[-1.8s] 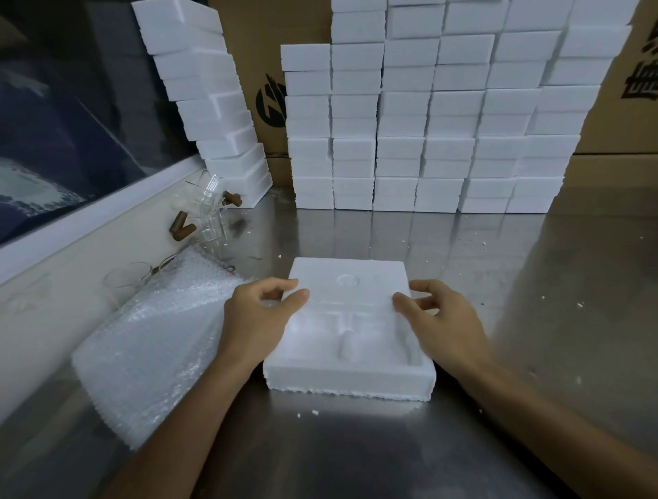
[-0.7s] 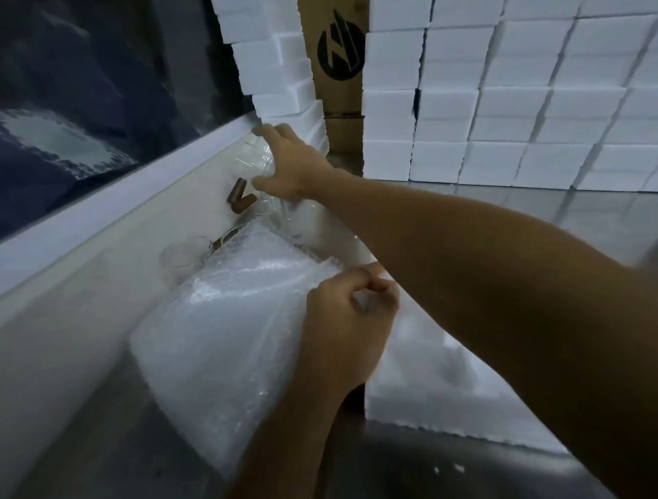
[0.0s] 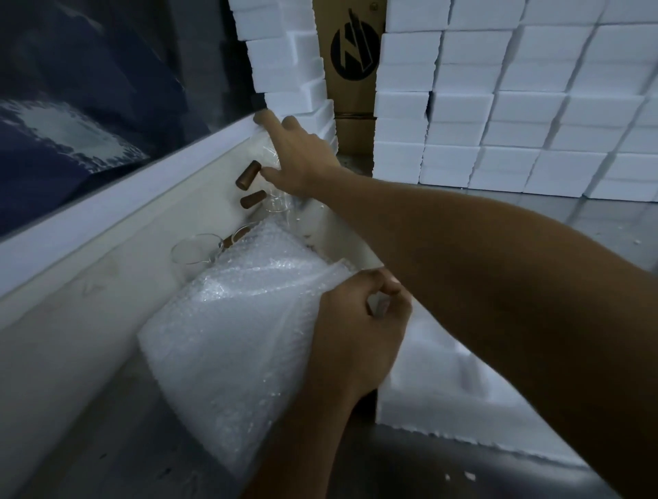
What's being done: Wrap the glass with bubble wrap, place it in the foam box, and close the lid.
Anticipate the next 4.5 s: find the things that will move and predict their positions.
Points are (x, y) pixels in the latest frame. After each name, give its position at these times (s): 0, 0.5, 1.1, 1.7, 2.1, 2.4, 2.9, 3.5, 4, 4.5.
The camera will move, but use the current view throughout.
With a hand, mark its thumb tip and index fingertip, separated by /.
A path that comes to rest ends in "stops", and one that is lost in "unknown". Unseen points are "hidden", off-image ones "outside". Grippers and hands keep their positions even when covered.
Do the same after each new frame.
glass cup with wooden handle: (276, 152) (485, 227) (633, 302) (553, 289) (569, 301) (643, 270) outside outside outside outside
bubble wrap bag: (243, 334) (243, 334) (243, 334) (243, 334) (243, 334) (243, 334) (246, 333) (356, 241) (390, 306) (390, 242)
white foam box base: (458, 396) (458, 396) (458, 396) (458, 396) (500, 398) (527, 395) outside stops
right hand: (260, 167)/(259, 115) (493, 221)/(487, 186) outside/(547, 265) (528, 336)/(543, 214) (552, 343)/(573, 264) (607, 332)/(650, 253) outside outside/(627, 245) outside outside

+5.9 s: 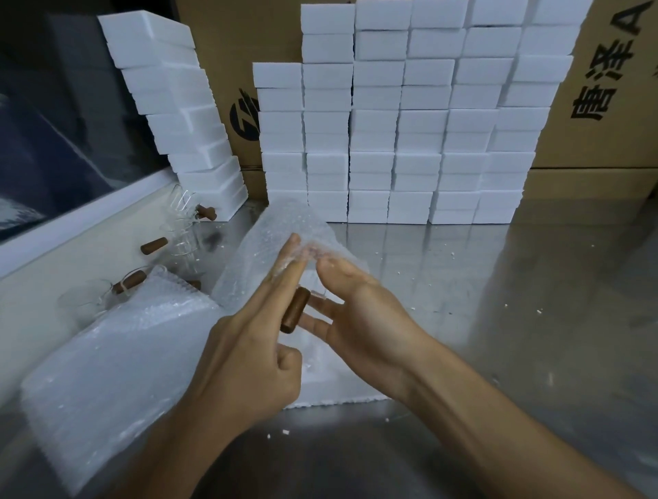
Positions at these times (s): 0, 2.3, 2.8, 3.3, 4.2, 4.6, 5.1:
glass cup with wooden handle: (311, 278) hidden (280, 306) (248, 309) (289, 300) (293, 306) (266, 314)
bubble wrap bag: (278, 257) (317, 324) (315, 320) (294, 296) (314, 236) (305, 244) (278, 250)
left hand: (289, 351)/(311, 247) (270, 301)/(274, 273) (282, 307)/(282, 277) (260, 294)/(264, 269) (290, 291)/(283, 262) (304, 298)/(306, 269) (278, 289)/(283, 268)

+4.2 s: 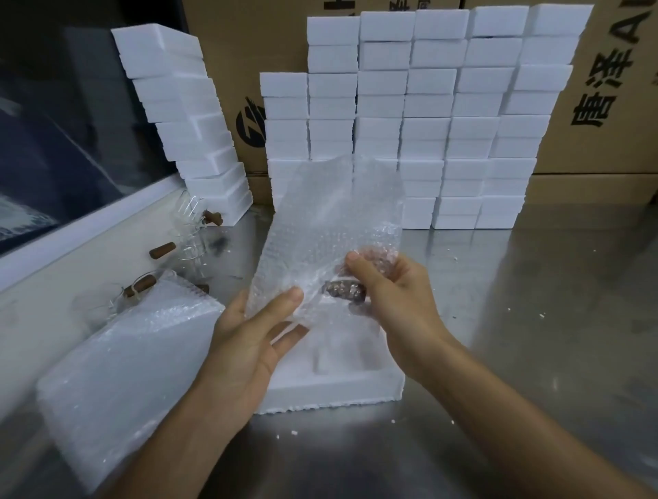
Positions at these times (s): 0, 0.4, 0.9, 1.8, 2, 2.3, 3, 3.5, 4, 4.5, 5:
glass cup with wooden handle: (298, 303) (302, 309) (276, 316) (283, 326) (290, 331) (317, 340) (325, 326) (326, 325) (333, 322) (299, 315) (292, 324)
bubble wrap bag: (327, 242) (317, 249) (294, 255) (279, 298) (283, 304) (304, 320) (310, 311) (319, 313) (331, 310) (302, 302) (294, 313)
left hand: (300, 295)/(291, 267) (314, 301)/(314, 274) (288, 292)/(292, 272) (292, 303)/(297, 264) (294, 305)/(294, 260) (298, 323)/(289, 286) (285, 306)/(272, 283) (297, 311)/(286, 301) (326, 317)/(336, 337) (318, 312)/(295, 269) (331, 347)/(292, 314)
right hand: (346, 253)/(343, 263) (344, 254)/(340, 260) (358, 246)/(381, 214) (310, 281)/(305, 300) (320, 272)/(330, 314) (325, 269)/(341, 309) (335, 259)/(345, 296) (335, 257)/(346, 295) (347, 252)/(352, 284) (330, 260)/(332, 291) (295, 306)/(287, 306)

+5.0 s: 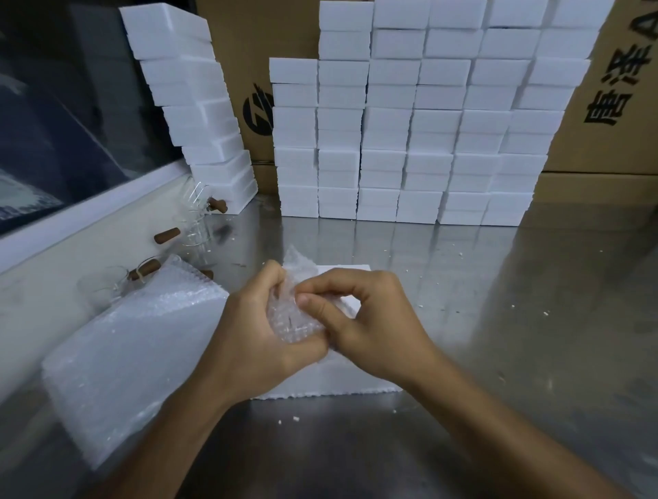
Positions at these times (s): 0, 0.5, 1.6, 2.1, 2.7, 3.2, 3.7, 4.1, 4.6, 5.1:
glass cup with wooden handle: (298, 312) (297, 322) (330, 317) (331, 318) (321, 295) (308, 272) (308, 285) (289, 311) (290, 330) (306, 323)
bubble wrap bag: (300, 300) (297, 319) (335, 314) (336, 315) (325, 290) (310, 269) (310, 282) (293, 309) (293, 329) (309, 323)
left hand: (336, 335)/(298, 302) (336, 343)/(305, 286) (304, 306)/(329, 275) (319, 312)/(333, 282) (307, 290)/(319, 271) (301, 291)/(286, 246) (312, 301)/(279, 263) (303, 336)/(295, 279) (304, 355)/(302, 284) (315, 347)/(303, 284)
right hand: (301, 294)/(293, 294) (264, 337)/(303, 359) (321, 322)/(296, 296) (325, 323)/(299, 301) (326, 315)/(321, 271) (348, 269)/(346, 261) (345, 281)/(346, 258) (332, 298)/(332, 269) (339, 333)/(334, 318) (353, 326)/(354, 309)

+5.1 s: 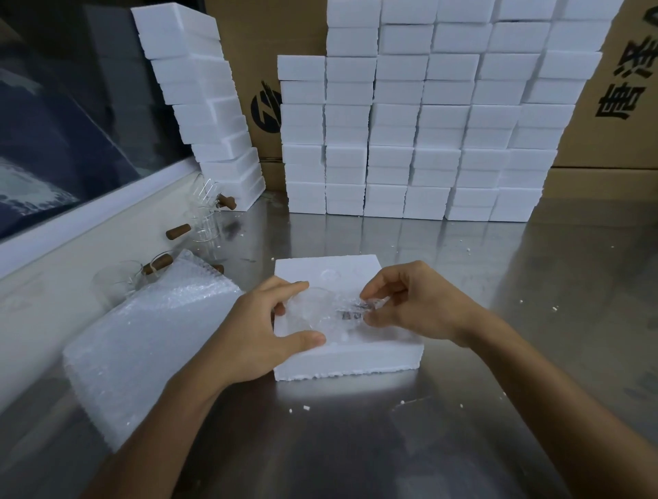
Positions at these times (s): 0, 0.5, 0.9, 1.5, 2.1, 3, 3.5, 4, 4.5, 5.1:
white foam box base: (347, 342) (347, 342) (347, 342) (347, 342) (347, 342) (347, 364) (351, 369) (345, 364) (345, 365) (336, 364)
white foam box lid: (327, 275) (327, 275) (327, 275) (347, 274) (356, 295) (349, 307) (349, 307) (348, 305) (349, 307) (340, 299)
left hand: (325, 338)/(312, 277) (326, 342)/(308, 285) (287, 269)/(277, 258) (251, 254)/(270, 270) (302, 275)/(291, 287) (318, 331)/(288, 291) (310, 352)/(304, 277) (306, 361)/(299, 284) (305, 367)/(298, 284) (292, 361)/(294, 279)
right hand: (362, 319)/(362, 302) (365, 320)/(365, 307) (378, 280)/(383, 263) (398, 237)/(401, 245) (400, 268)/(410, 275) (394, 320)/(389, 270) (391, 323)/(385, 275) (390, 323)/(382, 271) (389, 336)/(383, 272) (384, 349)/(381, 271)

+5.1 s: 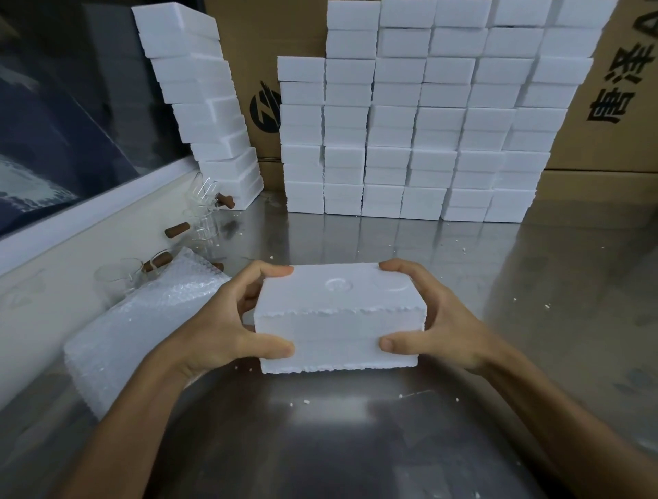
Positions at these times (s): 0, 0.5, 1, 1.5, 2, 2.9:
white foam box base: (340, 354) (335, 302) (297, 310) (322, 193) hidden hidden
white foam box lid: (340, 295) (340, 260) (299, 263) (326, 160) hidden hidden
left hand: (293, 356)/(295, 276) (322, 277)/(291, 259) (288, 260)/(279, 258) (295, 295)/(298, 298) unknown
right hand: (383, 344)/(380, 269) (363, 315)/(394, 250) (327, 348)/(331, 259) (336, 226)/(356, 147) unknown

